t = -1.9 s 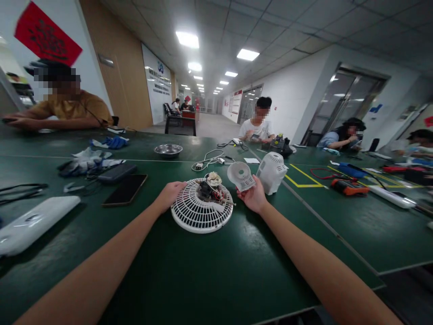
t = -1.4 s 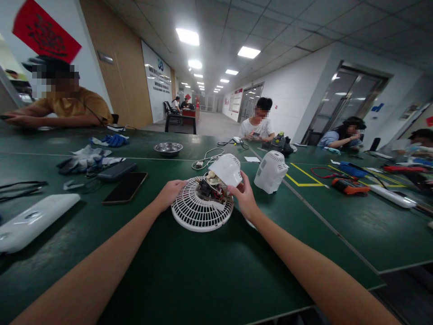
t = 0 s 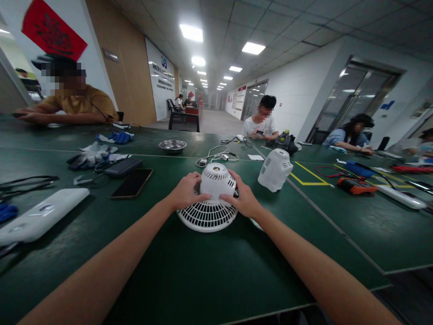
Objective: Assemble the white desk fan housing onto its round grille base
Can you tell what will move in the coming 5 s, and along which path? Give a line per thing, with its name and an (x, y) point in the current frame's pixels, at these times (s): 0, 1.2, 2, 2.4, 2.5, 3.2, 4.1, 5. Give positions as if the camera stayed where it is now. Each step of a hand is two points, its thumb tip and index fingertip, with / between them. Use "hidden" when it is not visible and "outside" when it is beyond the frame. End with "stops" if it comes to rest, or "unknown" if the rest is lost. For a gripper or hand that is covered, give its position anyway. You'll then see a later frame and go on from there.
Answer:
round white fan grille with motor: (207, 210) (219, 209) (219, 208) (219, 203) (219, 199) (217, 196) (226, 177) (218, 186)
white vented motor housing: (217, 181) (221, 184) (221, 186) (226, 182) (228, 180) (230, 179) (241, 179) (235, 189)
left hand: (210, 197)/(208, 184) (217, 205)/(213, 166) (219, 207)/(219, 170) (218, 195)/(214, 168) (208, 186)/(206, 167) (197, 181)/(197, 183) (199, 176)/(202, 172) (205, 186)/(206, 184)
right hand: (223, 196)/(227, 170) (229, 197)/(231, 169) (232, 205)/(228, 174) (231, 197)/(236, 166) (235, 194)/(239, 166) (233, 197)/(240, 170) (245, 178)/(235, 177) (238, 184)/(226, 189)

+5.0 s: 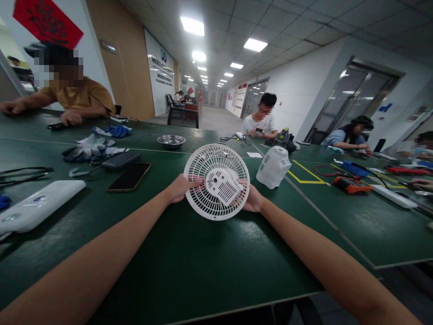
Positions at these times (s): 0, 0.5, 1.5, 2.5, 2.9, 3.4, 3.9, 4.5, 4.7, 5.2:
white vented motor housing: (233, 183) (240, 180) (251, 175) (251, 175) (251, 175) hidden hidden hidden hidden hidden
stack of white motor housings: (274, 167) (274, 167) (274, 166) (267, 152) (257, 159) (274, 162) (275, 164) (274, 167) stops
white motor housing with QR label: hidden hidden hidden hidden hidden hidden (281, 152) (269, 149) (246, 168) (242, 167)

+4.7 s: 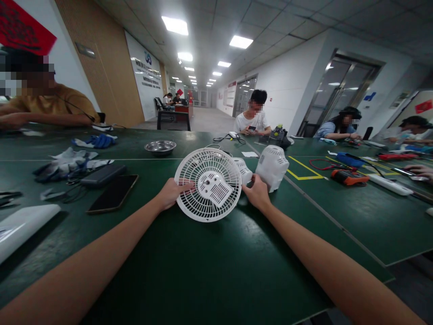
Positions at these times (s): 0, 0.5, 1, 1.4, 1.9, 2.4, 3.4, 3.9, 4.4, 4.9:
round white fan grille with motor: (208, 184) (208, 184) (212, 180) (207, 200) stops
left hand: (195, 185)/(195, 182) (194, 184)/(194, 182) (190, 177)/(193, 174) (182, 172)/(196, 182) (192, 182)/(196, 183) stops
right hand: (240, 183)/(248, 175) (239, 179)/(239, 175) (235, 182)/(231, 177) (225, 199)/(233, 175) (236, 183)/(244, 165) (247, 174)/(253, 168) (248, 173)/(243, 176) stops

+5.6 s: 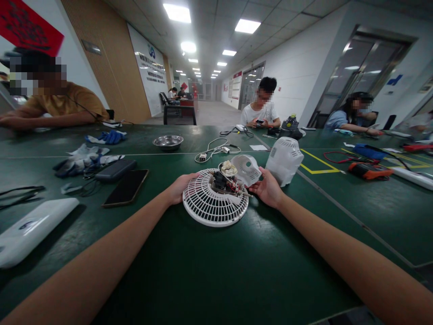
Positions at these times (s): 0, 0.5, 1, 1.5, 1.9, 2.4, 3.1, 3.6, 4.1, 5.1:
left hand: (201, 176)/(205, 176) (198, 172)/(194, 167) (190, 155)/(188, 160) (194, 157)/(191, 161) (195, 156)/(192, 163) (195, 156)/(193, 163) (206, 163)/(205, 168) (210, 168)/(209, 172) (210, 168)/(210, 170) (212, 173)/(211, 171)

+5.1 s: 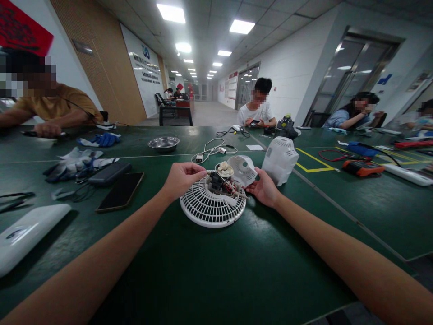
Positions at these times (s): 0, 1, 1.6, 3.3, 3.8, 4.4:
round white fan grille with motor: (212, 199) (212, 199) (213, 208) (214, 213) (216, 210) (217, 210)
white motor housing with QR label: (242, 170) (221, 176) (225, 180) (227, 183) stops
left hand: (207, 174)/(206, 172) (204, 168)/(210, 162) (218, 198)/(217, 174) (217, 201)/(219, 179) (219, 209)/(218, 155) (222, 208)/(219, 160)
right hand: (255, 169)/(248, 172) (231, 192)/(234, 171) (235, 199)/(237, 169) (232, 199)/(234, 171) (235, 203)/(234, 168) (237, 205)/(232, 171)

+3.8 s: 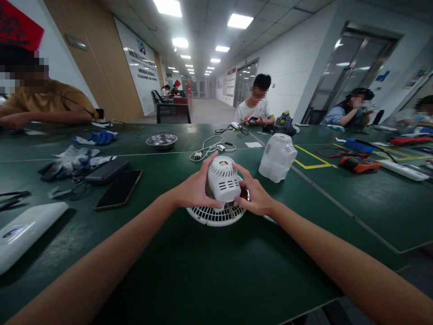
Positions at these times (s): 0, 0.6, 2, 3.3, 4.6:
round white fan grille with motor: (216, 207) (216, 206) (216, 194) stops
left hand: (219, 206)/(217, 152) (221, 204)/(218, 157) (191, 178)/(193, 178) stops
right hand: (234, 200)/(233, 164) (237, 202)/(231, 167) (244, 182)/(239, 177) (250, 177)/(247, 175) (271, 207)/(268, 195)

